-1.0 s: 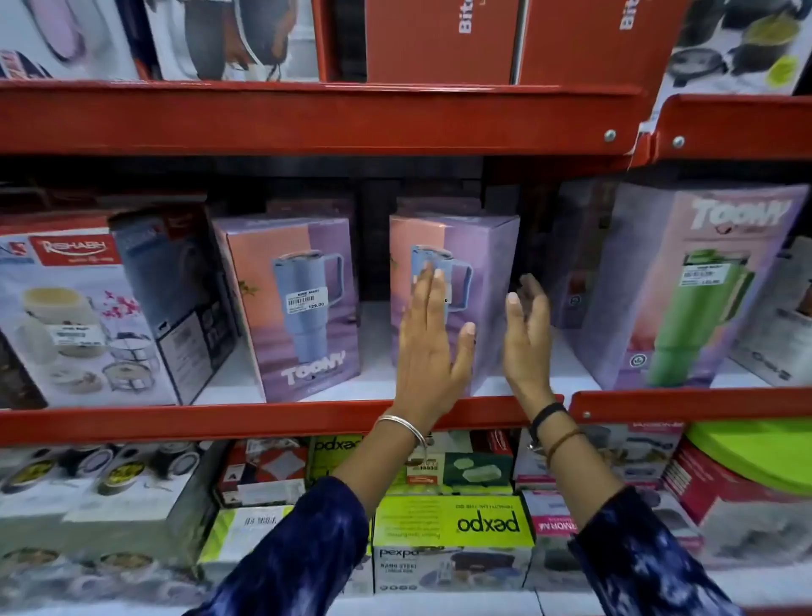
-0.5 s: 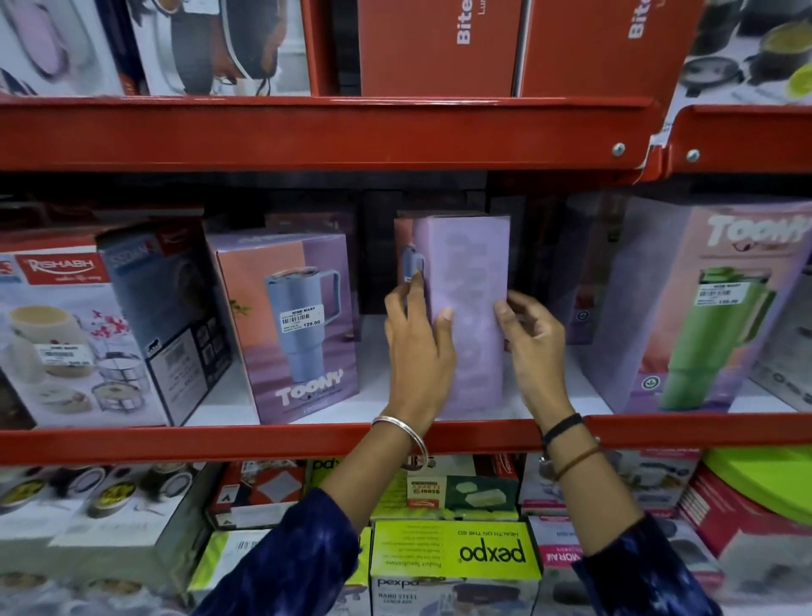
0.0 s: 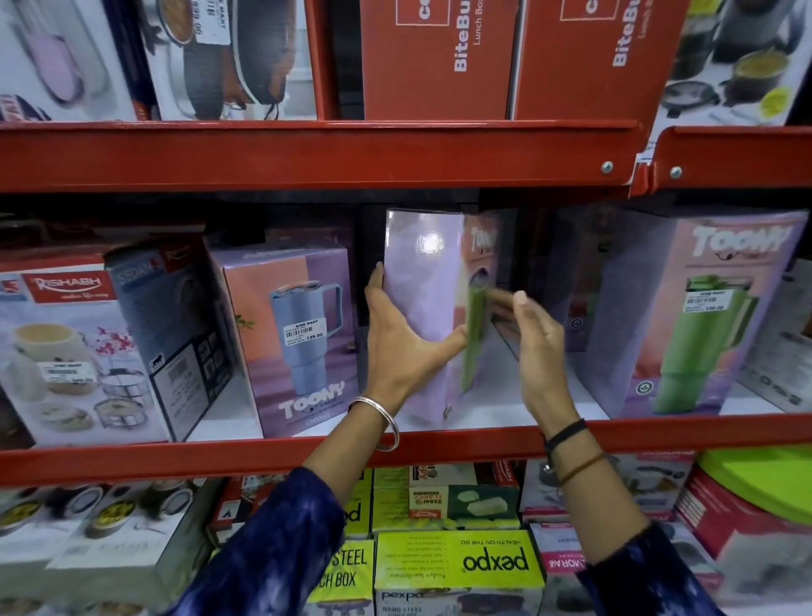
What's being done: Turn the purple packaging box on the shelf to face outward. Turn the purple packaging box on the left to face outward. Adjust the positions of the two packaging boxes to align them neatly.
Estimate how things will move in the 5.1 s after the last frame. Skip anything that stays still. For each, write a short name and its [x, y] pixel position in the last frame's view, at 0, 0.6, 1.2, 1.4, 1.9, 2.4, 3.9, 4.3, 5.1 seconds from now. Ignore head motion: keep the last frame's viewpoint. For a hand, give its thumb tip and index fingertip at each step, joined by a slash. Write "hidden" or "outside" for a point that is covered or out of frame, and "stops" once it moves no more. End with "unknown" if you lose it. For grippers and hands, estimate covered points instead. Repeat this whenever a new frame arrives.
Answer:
purple Toony tumbler box: [291, 338] [291, 338] [291, 338] [291, 338] [291, 338] [288, 334] [294, 331] [286, 333] [272, 351]
left hand: [466, 326]/[384, 265] [431, 331]/[395, 284] [409, 338]/[386, 296] [366, 351]/[361, 310] [201, 346]/[195, 316] [242, 344]/[258, 323] [236, 359]/[236, 314] [224, 355]/[227, 327] [192, 391]/[203, 354]
right hand: [518, 295]/[492, 291] [485, 327]/[489, 308] [472, 339]/[505, 312] [416, 340]/[430, 307] [250, 380]/[289, 333] [283, 390]/[314, 347] [335, 370]/[345, 330] [335, 346]/[335, 334] [343, 374]/[339, 359]

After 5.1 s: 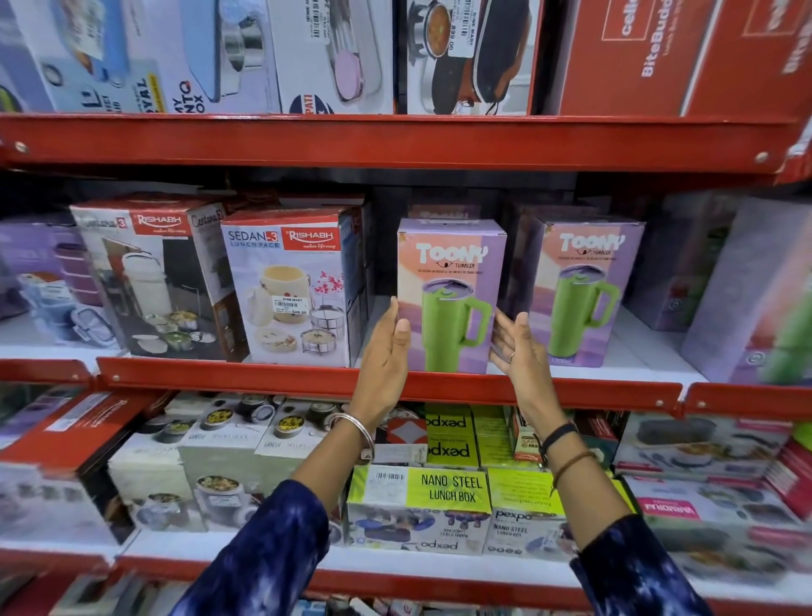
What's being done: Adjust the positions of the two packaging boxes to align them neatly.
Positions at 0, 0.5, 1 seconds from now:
left hand: [405, 320]/[394, 297] [536, 313]/[537, 288] [535, 294]/[532, 283]
right hand: [515, 317]/[490, 311] [649, 312]/[616, 306] [664, 299]/[619, 300]

